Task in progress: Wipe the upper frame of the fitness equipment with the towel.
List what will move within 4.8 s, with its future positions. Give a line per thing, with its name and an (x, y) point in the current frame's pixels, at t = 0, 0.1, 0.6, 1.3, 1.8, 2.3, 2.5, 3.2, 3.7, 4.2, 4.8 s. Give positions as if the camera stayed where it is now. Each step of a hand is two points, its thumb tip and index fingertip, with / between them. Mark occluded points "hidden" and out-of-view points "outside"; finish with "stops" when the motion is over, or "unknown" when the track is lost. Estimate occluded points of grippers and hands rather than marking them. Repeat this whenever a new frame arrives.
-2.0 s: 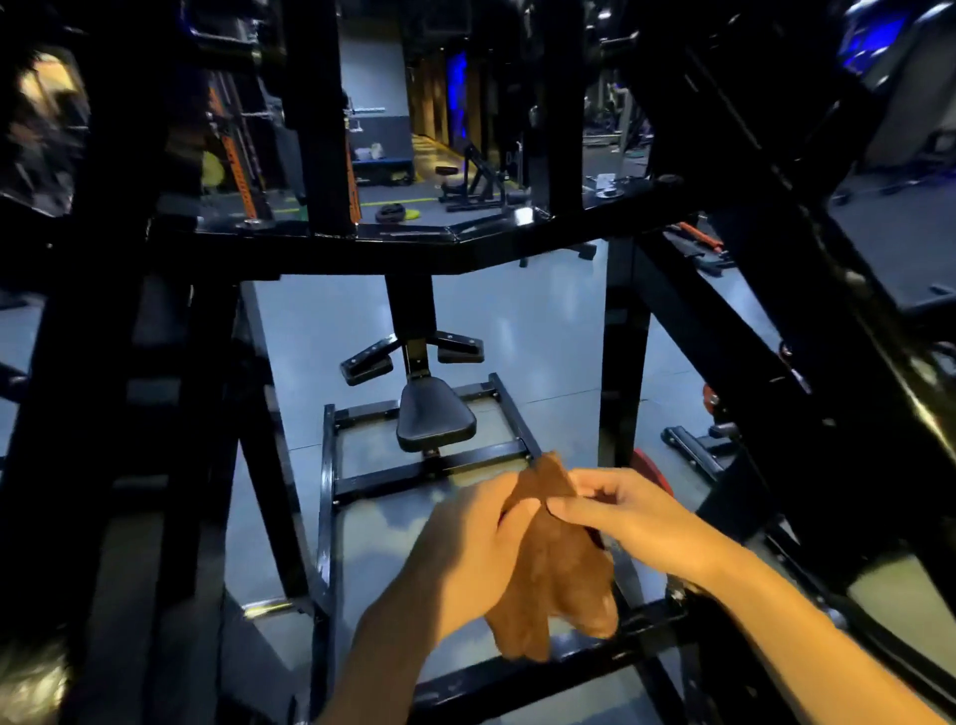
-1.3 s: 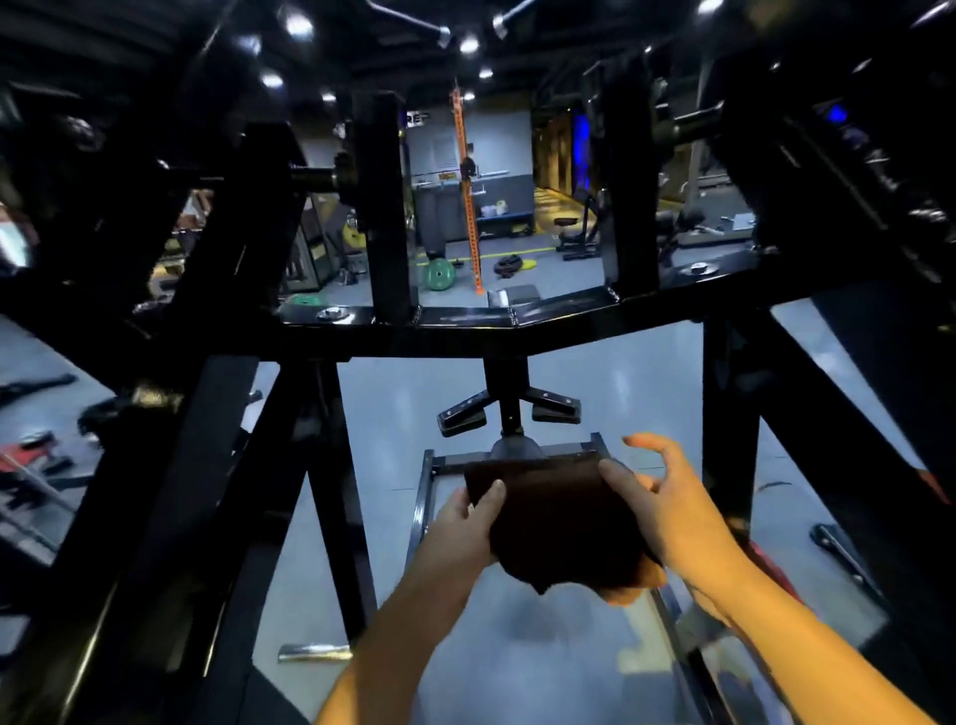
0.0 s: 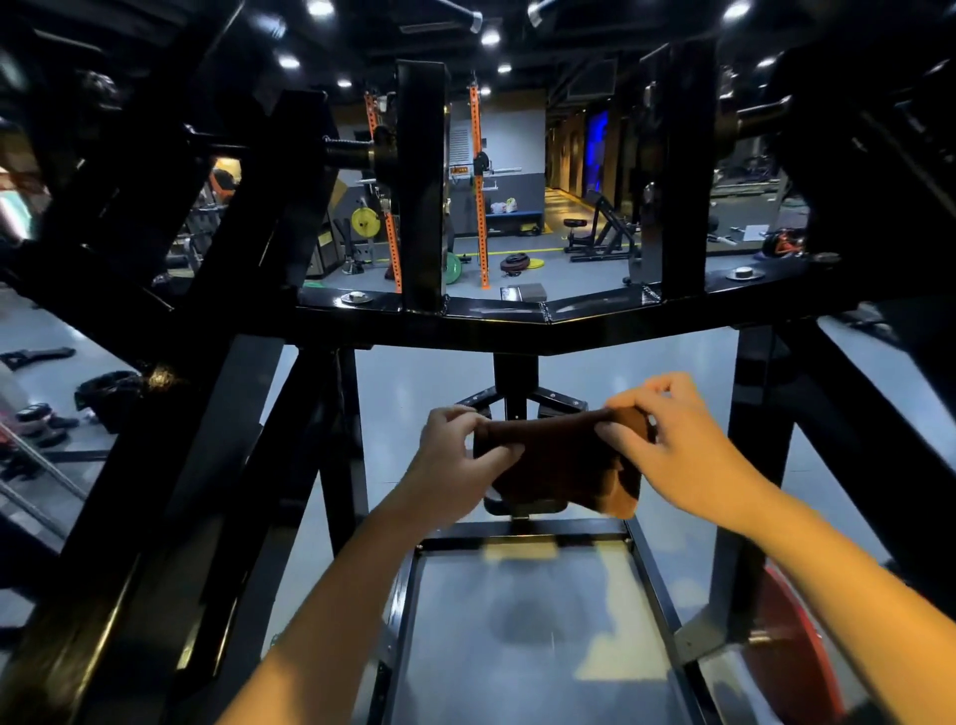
brown towel: (562, 459) (554, 444) (562, 462) (589, 495) (574, 560) (506, 565) (538, 565) (571, 553) (584, 477) (597, 487) (591, 456)
left hand: (511, 444)/(504, 434) (507, 422)/(515, 422) (525, 420)/(531, 421) (543, 425)/(570, 461) (560, 453)/(557, 503) (570, 488)/(521, 492) (578, 487)/(521, 497) (543, 496)/(536, 526) (520, 427)/(547, 438) (576, 443)/(581, 443) (572, 401)/(578, 398)
right hand: (602, 425)/(596, 421) (604, 408)/(599, 419) (585, 445)/(581, 418) (613, 431)/(625, 462) (641, 514)/(582, 548) (550, 549)/(565, 509) (589, 542)/(588, 514) (616, 529)/(586, 542) (644, 465)/(622, 449) (680, 491)/(647, 476) (592, 450)/(590, 422)

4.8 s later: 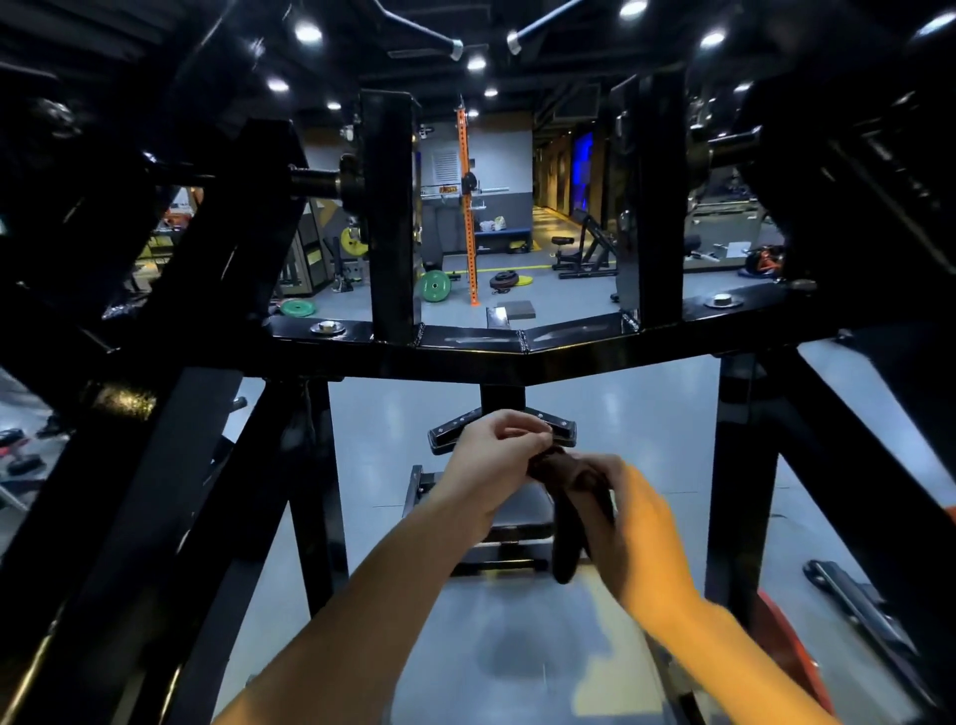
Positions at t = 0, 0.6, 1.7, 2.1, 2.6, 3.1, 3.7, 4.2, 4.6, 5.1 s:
brown towel: (568, 498) (551, 443) (571, 313) (573, 315) (534, 325) (581, 319) (576, 312) (529, 320) (553, 312) (587, 315)
left hand: (548, 437)/(554, 434) (543, 402)/(540, 393) (422, 332)/(358, 309) (414, 330)/(357, 307) (417, 330)/(359, 306) (441, 351)/(361, 307) (451, 364)/(361, 311) stops
right hand: (568, 491)/(564, 463) (542, 441)/(541, 403) (561, 308)/(557, 318) (558, 313)/(557, 317) (534, 340)/(528, 332) (583, 322)/(577, 309) (571, 324)/(566, 322) (533, 334)/(521, 330) (561, 325)/(541, 315) (596, 330)/(581, 313)

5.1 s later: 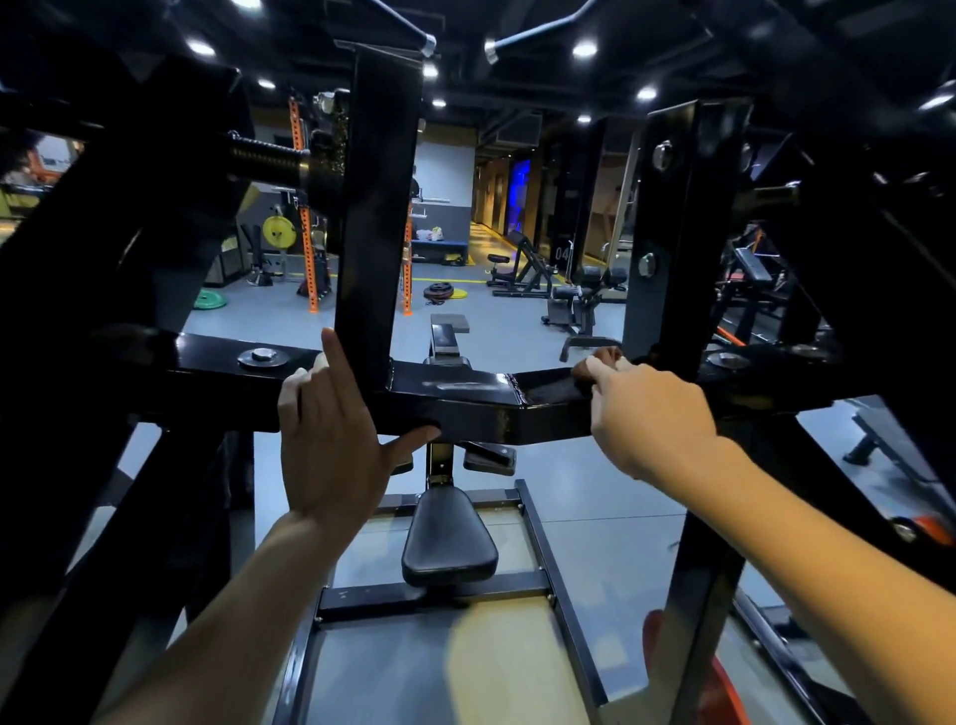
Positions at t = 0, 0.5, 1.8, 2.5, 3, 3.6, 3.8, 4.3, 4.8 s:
brown towel: (596, 368) (598, 368) (574, 362) (506, 380) (484, 368) (416, 361) (501, 369) (495, 368) (508, 369)
right hand: (608, 387)/(587, 364) (606, 396)/(585, 372) (581, 373)/(553, 364) (522, 387)/(494, 365) (496, 377)/(469, 366) (430, 374)/(395, 350) (517, 369)/(490, 354) (509, 382)/(478, 370) (521, 398)/(498, 381)

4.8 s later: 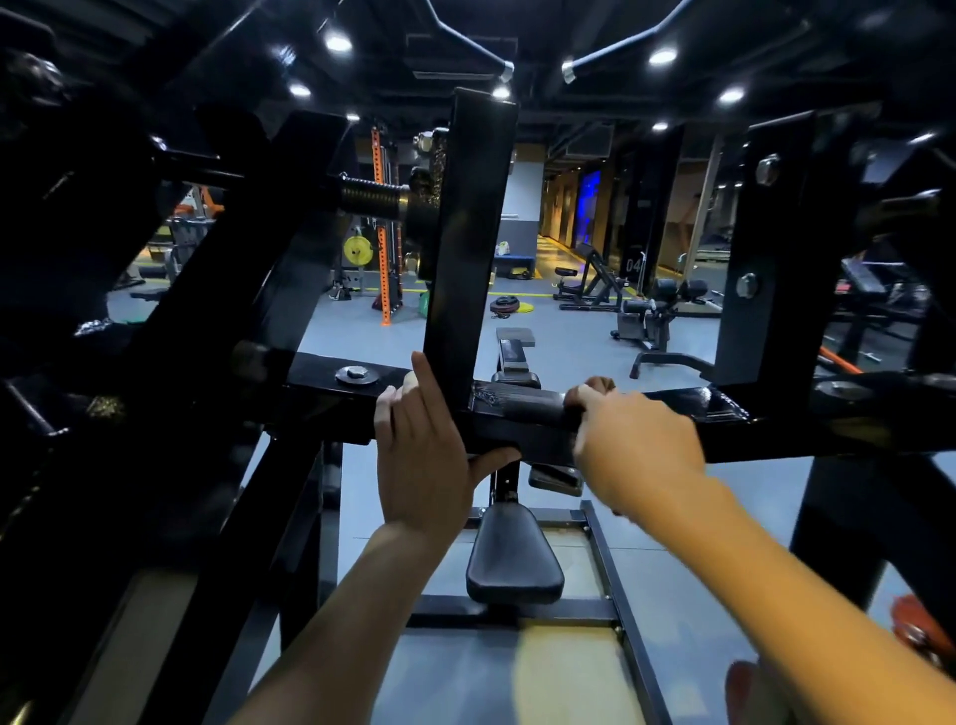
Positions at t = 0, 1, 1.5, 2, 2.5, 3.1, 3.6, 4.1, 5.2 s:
brown towel: (590, 393) (642, 399) (573, 404) (528, 390) (726, 582) (727, 589) (644, 399) (510, 427) (523, 410)
left hand: (514, 434)/(401, 363) (500, 434)/(405, 361) (502, 438)/(403, 360) (503, 445)/(408, 358) (550, 507)/(519, 420) (688, 661)/(647, 635) (417, 380)/(406, 374) (400, 364)/(412, 393) (402, 364)/(414, 393)
right hand: (604, 424)/(579, 405) (667, 418)/(627, 395) (597, 413)/(563, 390) (550, 405)/(520, 389) (717, 523)/(696, 513) (821, 551)/(733, 549) (627, 350)/(627, 344) (505, 384)/(494, 393) (541, 384)/(533, 393)

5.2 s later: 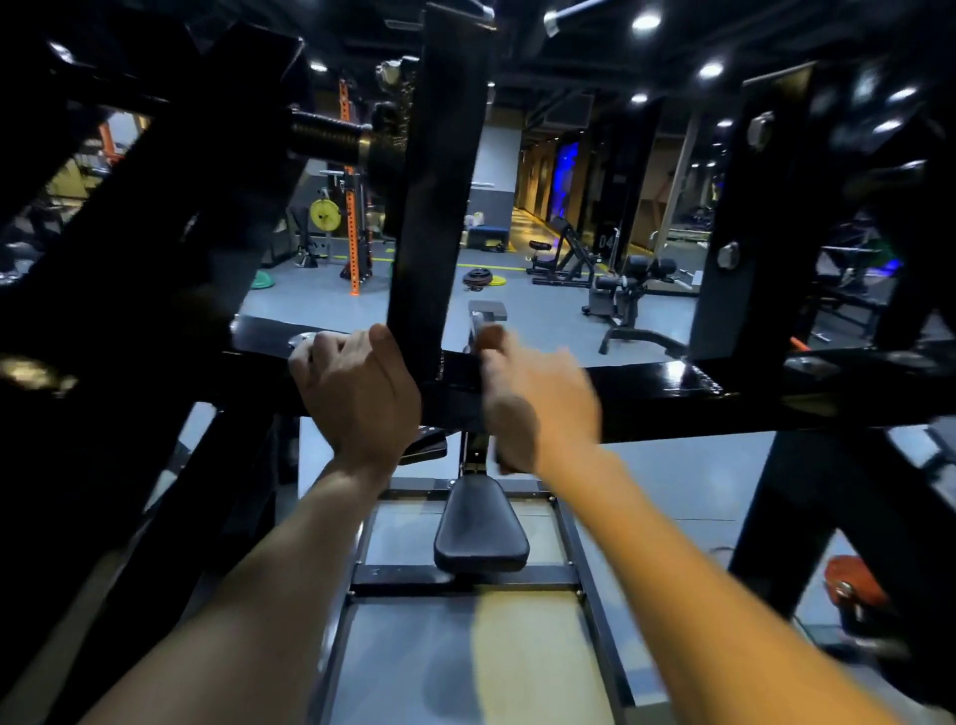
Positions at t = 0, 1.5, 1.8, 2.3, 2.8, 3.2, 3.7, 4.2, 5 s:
brown towel: (494, 381) (486, 402) (459, 404) (477, 396) (642, 402) (477, 393) (658, 402) (473, 387) (680, 397)
left hand: (364, 329)/(377, 362) (372, 319)/(387, 367) (370, 318)/(391, 359) (373, 326)/(390, 372) (378, 324)/(387, 390) (388, 331)/(397, 376) (387, 334)/(388, 383) (392, 337)/(393, 375) (440, 477)/(411, 428)
right hand: (514, 354)/(505, 364) (471, 450)/(471, 331) (392, 409)/(439, 348) (429, 422)/(468, 372) (612, 454)/(637, 373) (431, 437)/(476, 376) (622, 429)/(663, 374) (479, 346)/(485, 378) (686, 431)/(679, 394)

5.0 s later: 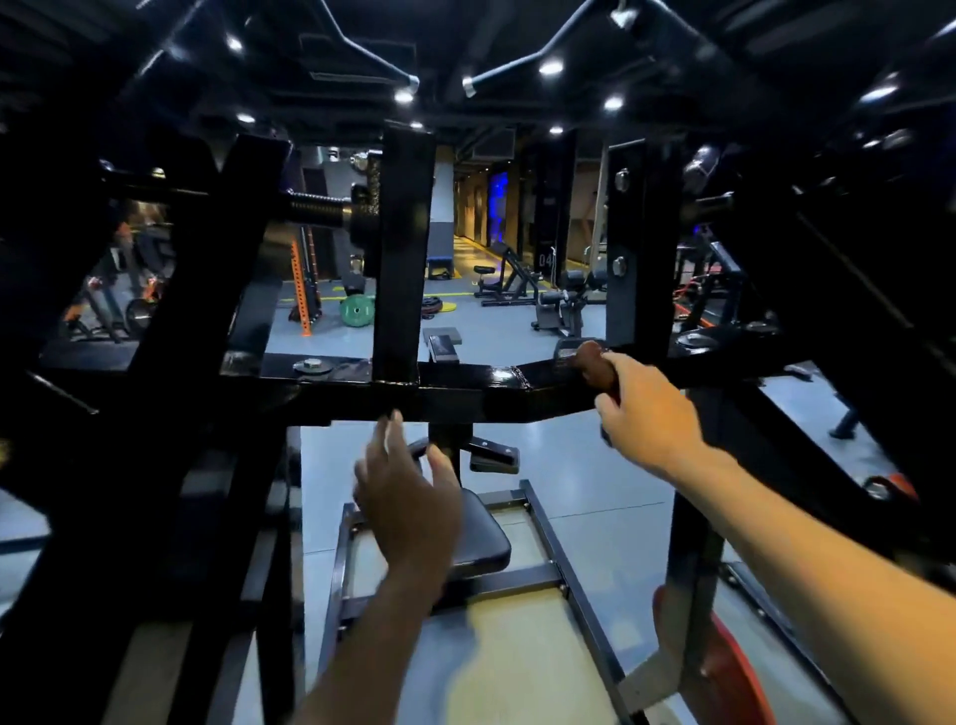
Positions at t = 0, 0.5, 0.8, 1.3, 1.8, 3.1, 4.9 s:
brown towel: (597, 371) outside outside outside outside outside outside
left hand: (429, 455)/(401, 421) (686, 693)/outside outside outside outside outside outside
right hand: (604, 395)/(596, 369) (822, 724)/outside outside outside outside outside outside

